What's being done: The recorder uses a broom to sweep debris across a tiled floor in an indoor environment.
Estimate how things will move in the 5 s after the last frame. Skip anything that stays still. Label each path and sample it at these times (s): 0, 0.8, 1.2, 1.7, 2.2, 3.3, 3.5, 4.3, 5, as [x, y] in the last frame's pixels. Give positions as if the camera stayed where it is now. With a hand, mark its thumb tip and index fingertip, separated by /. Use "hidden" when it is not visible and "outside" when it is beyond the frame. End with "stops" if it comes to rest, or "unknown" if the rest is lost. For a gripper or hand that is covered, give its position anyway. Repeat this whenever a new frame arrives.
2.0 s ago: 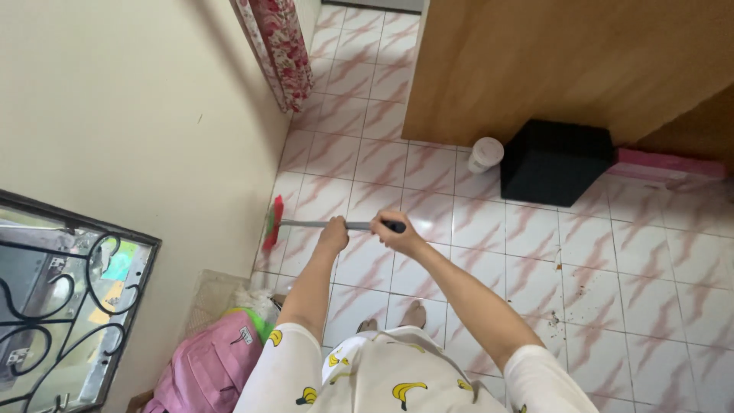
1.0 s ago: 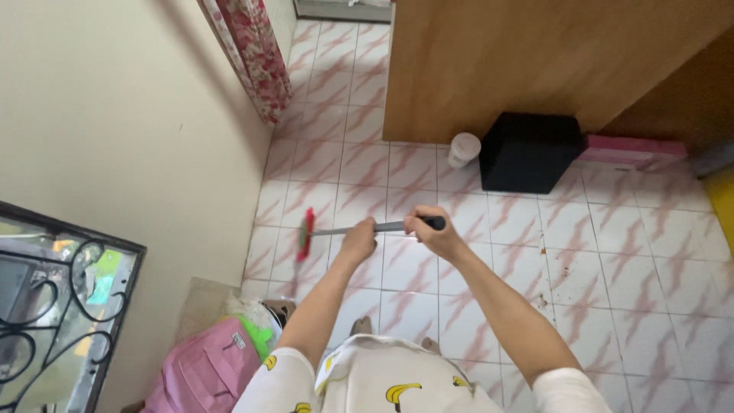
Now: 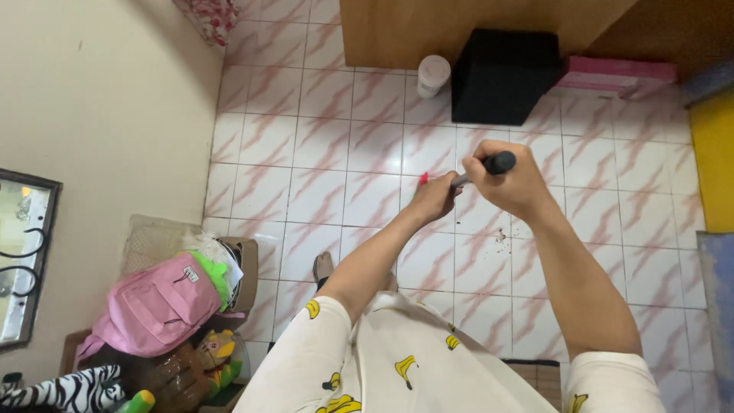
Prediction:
broom with red and green head and grey handle: [456, 181] [345, 115] [269, 62] outside outside outside outside outside outside
left hand: [460, 187]/[458, 182] [358, 136]/[355, 127] [298, 90]/[294, 81] [268, 31]/[267, 19] outside outside outside outside outside
right hand: [468, 160]/[474, 170] [333, 78]/[341, 84] [241, 28]/[245, 28] outside outside outside outside outside outside

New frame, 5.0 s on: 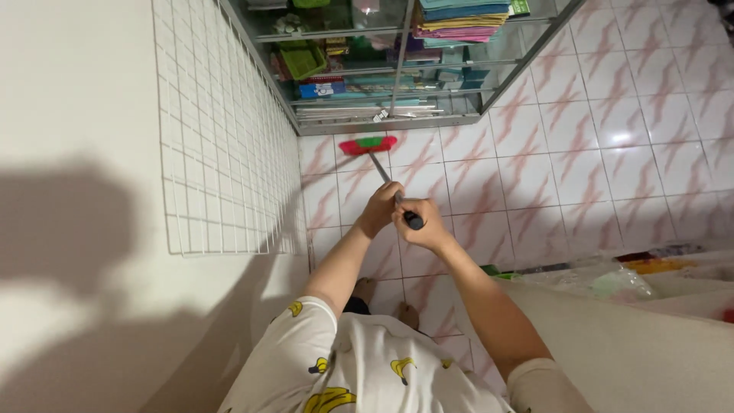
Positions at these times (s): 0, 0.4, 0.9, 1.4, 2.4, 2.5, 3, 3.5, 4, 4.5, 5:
broom with red and green head and grey handle: [387, 180] [403, 214] [365, 187] [357, 203] [348, 192] [351, 201] [375, 268] [379, 327] [378, 316] [473, 402] [441, 183]
left hand: [405, 200]/[400, 195] [411, 222]/[414, 217] [382, 203]/[378, 193] [376, 211]/[377, 207] [369, 209]/[365, 194] [372, 217]/[370, 204] [392, 268]/[396, 263] [390, 314]/[397, 307] [388, 316]/[395, 303] [467, 380]/[473, 374] [442, 204]/[448, 194]
right hand: [395, 216]/[404, 219] [413, 211]/[421, 224] [371, 230]/[375, 229] [362, 214]/[371, 221] [342, 228]/[350, 229] [346, 233]/[355, 233] [379, 273]/[391, 282] [399, 381]/[407, 384] [398, 358]/[399, 357] outside [447, 231]/[448, 227]

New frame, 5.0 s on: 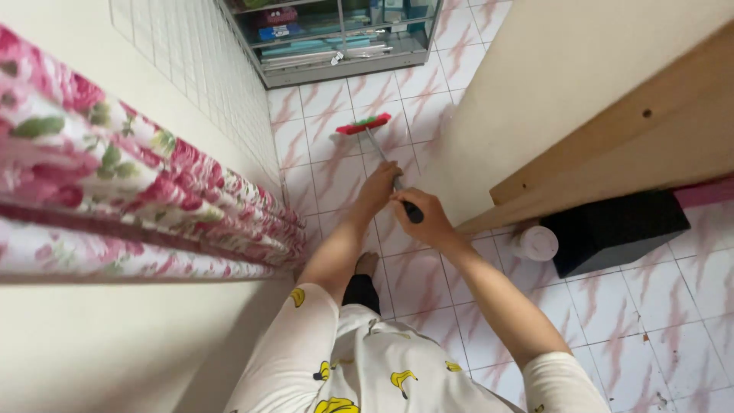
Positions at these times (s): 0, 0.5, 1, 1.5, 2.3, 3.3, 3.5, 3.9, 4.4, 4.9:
broom with red and green head and grey handle: [385, 162] [386, 162] [415, 252] [417, 346] outside outside outside outside outside outside
left hand: [395, 184]/[398, 173] [402, 186]/[403, 176] [421, 257]/[427, 251] [416, 330]/[425, 319] outside outside outside outside outside outside
right hand: [393, 204]/[394, 201] [396, 182]/[397, 181] [426, 246]/[428, 257] [447, 405]/[449, 405] outside outside outside outside outside outside

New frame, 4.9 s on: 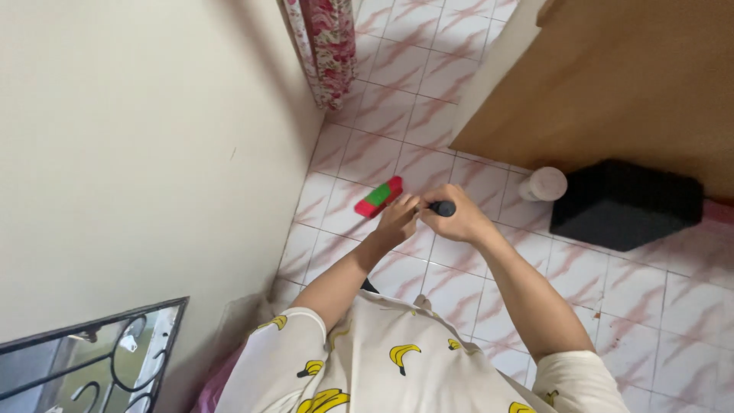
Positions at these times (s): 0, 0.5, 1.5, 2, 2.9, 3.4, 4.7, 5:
broom with red and green head and grey handle: [413, 204] [577, 279] [644, 358] [540, 262] outside outside outside outside
left hand: [416, 215]/[420, 203] [549, 273]/[565, 267] [610, 346]/[621, 340] [516, 275]/[529, 263] outside outside/[583, 410] outside outside
right hand: [423, 215]/[425, 214] [625, 314]/[625, 316] outside [544, 324]/[560, 331] outside outside outside outside

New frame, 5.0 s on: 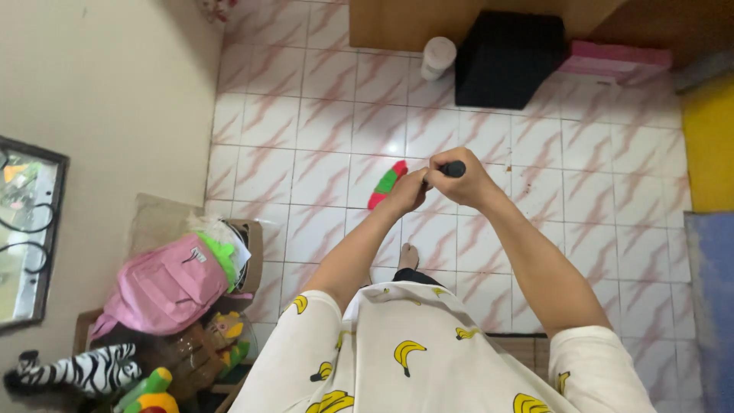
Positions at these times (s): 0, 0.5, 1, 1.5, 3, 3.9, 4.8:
broom with red and green head and grey handle: [420, 179] [431, 201] [492, 223] [566, 205] [536, 248] [388, 198] [293, 84]
left hand: [426, 186]/[430, 186] [442, 202]/[443, 197] [491, 224]/[489, 218] [546, 207]/[554, 201] [529, 251]/[534, 245] [404, 195]/[408, 192] [313, 98]/[315, 94]
right hand: [428, 174]/[440, 184] [509, 208]/[510, 212] [538, 230]/[548, 235] [624, 213]/[623, 223] [602, 274]/[604, 280] [457, 237]/[458, 233] [298, 68]/[303, 70]

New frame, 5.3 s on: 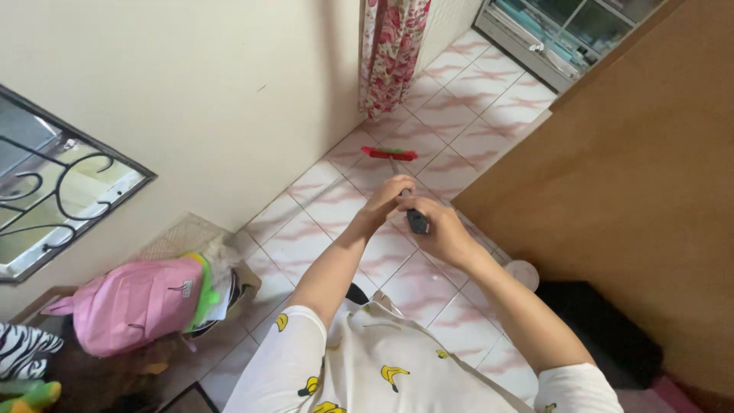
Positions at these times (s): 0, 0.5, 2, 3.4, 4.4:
broom with red and green head and grey handle: [403, 187] [421, 135] [449, 173] [450, 286] [413, 140]
left hand: [412, 197]/[411, 192] [428, 141]/[426, 103] [497, 164]/[492, 171] [504, 310]/[499, 318] [426, 150]/[426, 160]
right hand: [408, 226]/[403, 208] [418, 151]/[416, 141] [446, 202]/[441, 197] [453, 302]/[439, 296] [408, 170]/[405, 168]

